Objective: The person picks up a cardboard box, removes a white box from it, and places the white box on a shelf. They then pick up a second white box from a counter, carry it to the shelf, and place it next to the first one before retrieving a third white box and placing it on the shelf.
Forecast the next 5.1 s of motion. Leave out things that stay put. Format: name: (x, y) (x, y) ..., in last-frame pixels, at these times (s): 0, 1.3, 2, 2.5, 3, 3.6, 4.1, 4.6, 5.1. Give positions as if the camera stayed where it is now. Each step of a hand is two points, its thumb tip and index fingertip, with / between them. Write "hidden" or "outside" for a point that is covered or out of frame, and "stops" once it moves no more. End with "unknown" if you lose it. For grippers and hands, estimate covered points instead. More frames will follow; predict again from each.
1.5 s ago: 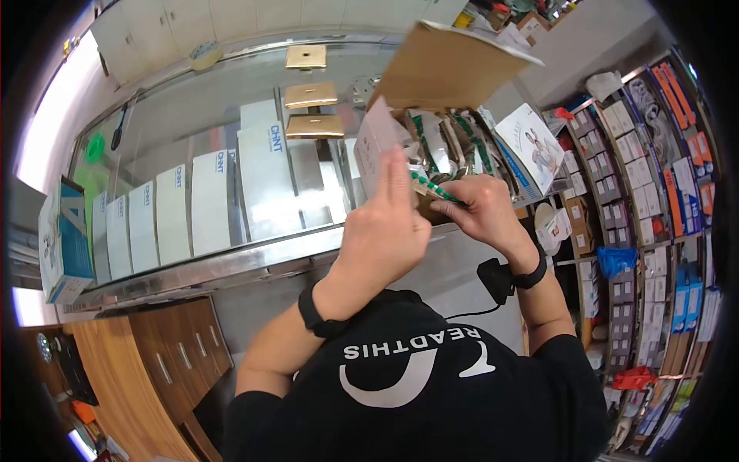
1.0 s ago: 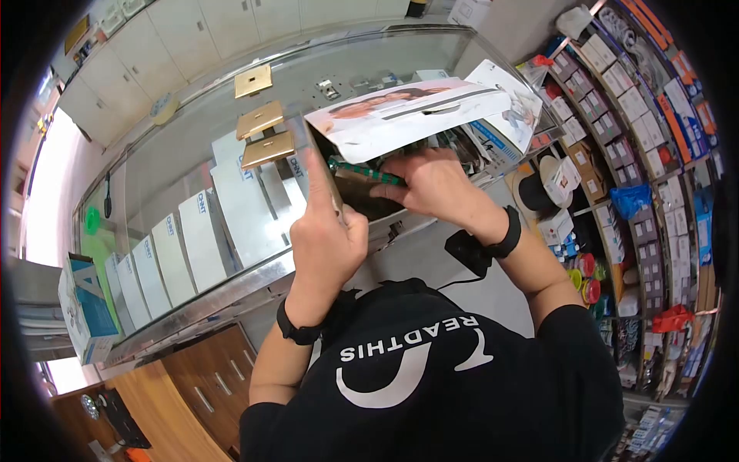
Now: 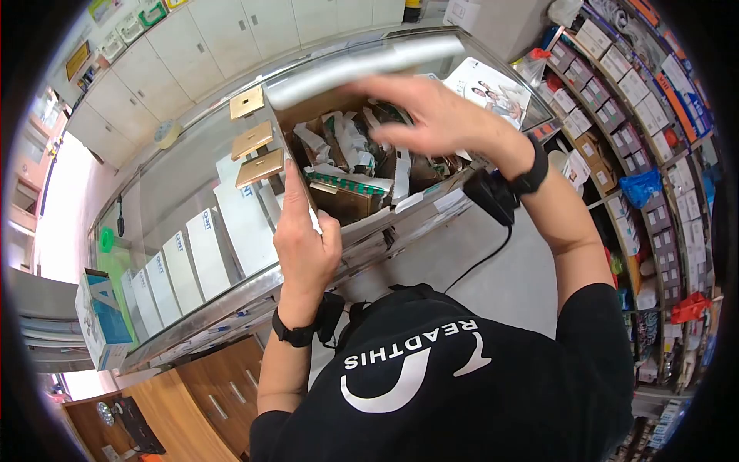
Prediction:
pink and white Siemens cardboard box: (369, 148) (383, 148) (372, 145) (377, 145) (373, 143) (379, 146) (388, 145) (377, 138) (372, 135)
left hand: (321, 217)/(294, 162) (372, 193)/(371, 152) (365, 182)/(366, 148) (372, 182)/(376, 142) (362, 199)/(351, 161) (344, 201)/(334, 169) (290, 162)/(267, 128) (321, 192)/(314, 172) (384, 186)/(396, 139)
right hand: (381, 134)/(352, 96) (453, 175)/(430, 157) (417, 169)/(400, 160) (442, 156)/(412, 135) (451, 167)/(430, 135) (448, 176)/(441, 158) (470, 128)/(467, 90) (452, 158)/(450, 129) (457, 170)/(441, 145)

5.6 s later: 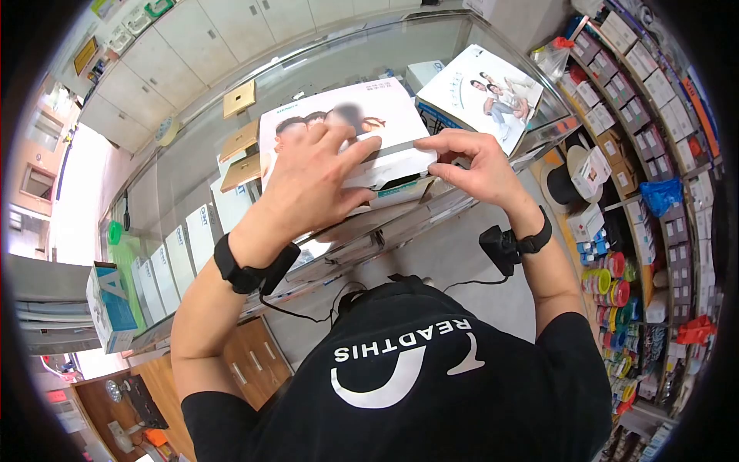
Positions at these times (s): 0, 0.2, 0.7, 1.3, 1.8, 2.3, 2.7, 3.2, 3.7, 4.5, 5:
pink and white Siemens cardboard box: (343, 139) (343, 137) (349, 135) (349, 135) (348, 136) (350, 133) (351, 134) (340, 136) (336, 137) (327, 143) (330, 143)
left hand: (361, 192)/(376, 142) (358, 193)/(383, 141) (353, 193)/(383, 141) (362, 194)/(390, 140) (373, 190)/(393, 145) (379, 183)/(395, 141) (376, 182)/(392, 144) (318, 199)/(319, 170) (329, 199)/(328, 177) (310, 209)/(302, 195) (340, 207)/(325, 193)
right hand: (437, 171)/(419, 147) (437, 169)/(421, 145) (437, 169)/(420, 145) (437, 171)/(418, 146) (439, 170)/(419, 146) (438, 168)/(421, 147) (428, 164)/(416, 147) (429, 166)/(417, 153) (417, 173)/(409, 154) (368, 204)/(356, 186) (370, 198)/(372, 188)

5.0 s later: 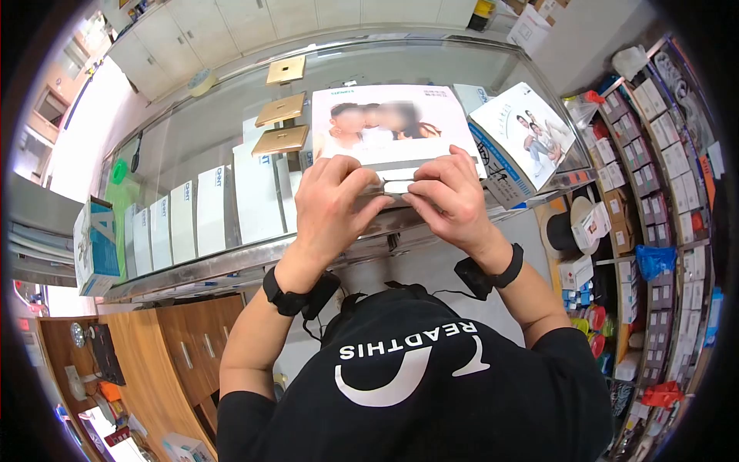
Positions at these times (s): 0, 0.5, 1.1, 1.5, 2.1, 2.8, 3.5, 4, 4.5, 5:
pink and white Siemens cardboard box: (390, 135) (395, 130) (397, 128) (396, 133) (377, 152) (384, 149) (385, 144) (399, 146) (394, 145) (386, 163)
left hand: (383, 199)/(375, 182) (389, 188)/(377, 181) (393, 181)/(390, 174) (390, 181)/(390, 172) (351, 190)/(345, 171) (369, 214)/(380, 190) (378, 210)/(380, 199) (381, 214)/(396, 203) (375, 203)/(375, 197) (349, 172)/(340, 150)
right hand: (414, 197)/(420, 188) (417, 191)/(429, 187) (419, 181)/(420, 173) (405, 117)/(418, 85) (413, 201)/(407, 147) (403, 236)/(399, 208) (405, 231)/(409, 217) (438, 233)/(435, 213) (443, 183)/(460, 148) (442, 182)/(436, 149)

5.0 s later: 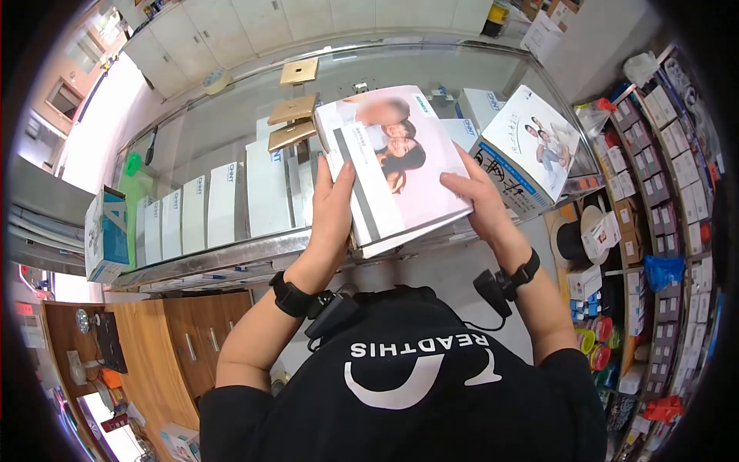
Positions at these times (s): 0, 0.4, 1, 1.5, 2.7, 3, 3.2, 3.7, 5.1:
pink and white Siemens cardboard box: (390, 162) (398, 164) (396, 174) (397, 193) (398, 187) (394, 189) (385, 187) (400, 301) (552, 360)
left hand: (354, 169)/(347, 149) (338, 164)/(344, 154) (342, 176)/(351, 177) (343, 205)/(340, 177) (360, 274)/(352, 229) (343, 262)/(336, 207) (318, 242)/(311, 186) (321, 359)/(313, 297) (532, 360)/(534, 332)
right hand: (444, 181)/(441, 149) (445, 190)/(446, 158) (444, 188)/(434, 173) (450, 217)/(442, 207) (440, 241)/(440, 214) (442, 235)/(432, 229) (424, 241)/(417, 233) (437, 363)/(432, 319) (554, 409)/(557, 377)

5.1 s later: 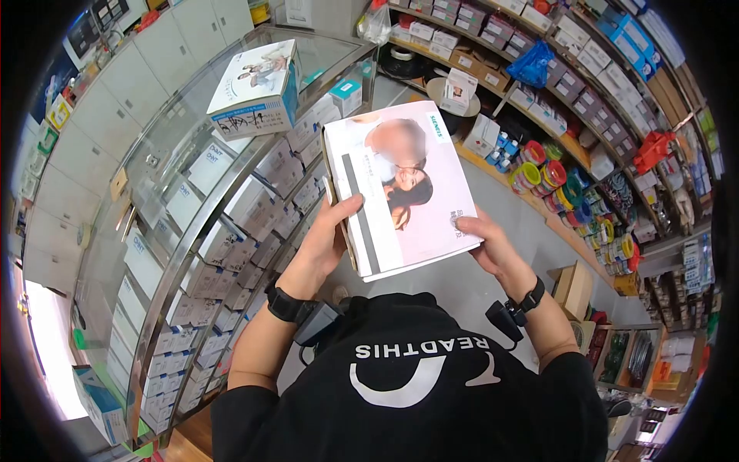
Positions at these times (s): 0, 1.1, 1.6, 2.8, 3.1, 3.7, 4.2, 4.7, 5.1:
pink and white Siemens cardboard box: (400, 185) (129, 319) (114, 324) (111, 311) (109, 318) (110, 305) stops
left hand: (360, 200)/(361, 184) (140, 345)/(153, 345) (144, 357)/(139, 350) (132, 344)/(125, 336) (130, 346)/(124, 342) (140, 340)/(128, 335) (137, 335)/(127, 336) stops
right hand: (460, 219)/(446, 197) (126, 275)/(134, 264) (134, 344)/(123, 341) (139, 299)/(130, 306) (143, 316)/(130, 319) (145, 323)/(130, 323) (142, 324)/(135, 316) (139, 318)/(133, 315) (136, 315)/(128, 311)

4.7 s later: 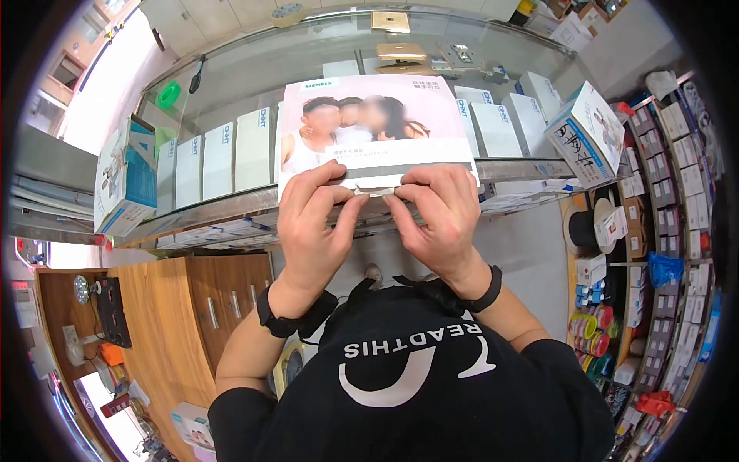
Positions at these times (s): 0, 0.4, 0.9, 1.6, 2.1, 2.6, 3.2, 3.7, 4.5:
pink and white Siemens cardboard box: (375, 134) (372, 131) (372, 127) (372, 126) (375, 125) (374, 124) (378, 121) (373, 118) (369, 122)
left hand: (360, 201)/(349, 197) (359, 199)/(352, 195) (369, 193)/(363, 186) (379, 193)/(372, 178) (380, 193)/(373, 180) (378, 192)/(373, 181) (373, 188)/(373, 165) (370, 186)/(365, 174) (367, 186)/(368, 172)
right hand: (400, 199)/(408, 194) (407, 196)/(411, 186) (404, 191)/(401, 179) (418, 195)/(422, 186) (409, 197)/(419, 190) (408, 188)/(409, 180) (410, 187)/(405, 168) (401, 183)/(402, 173) (401, 185)/(406, 176)

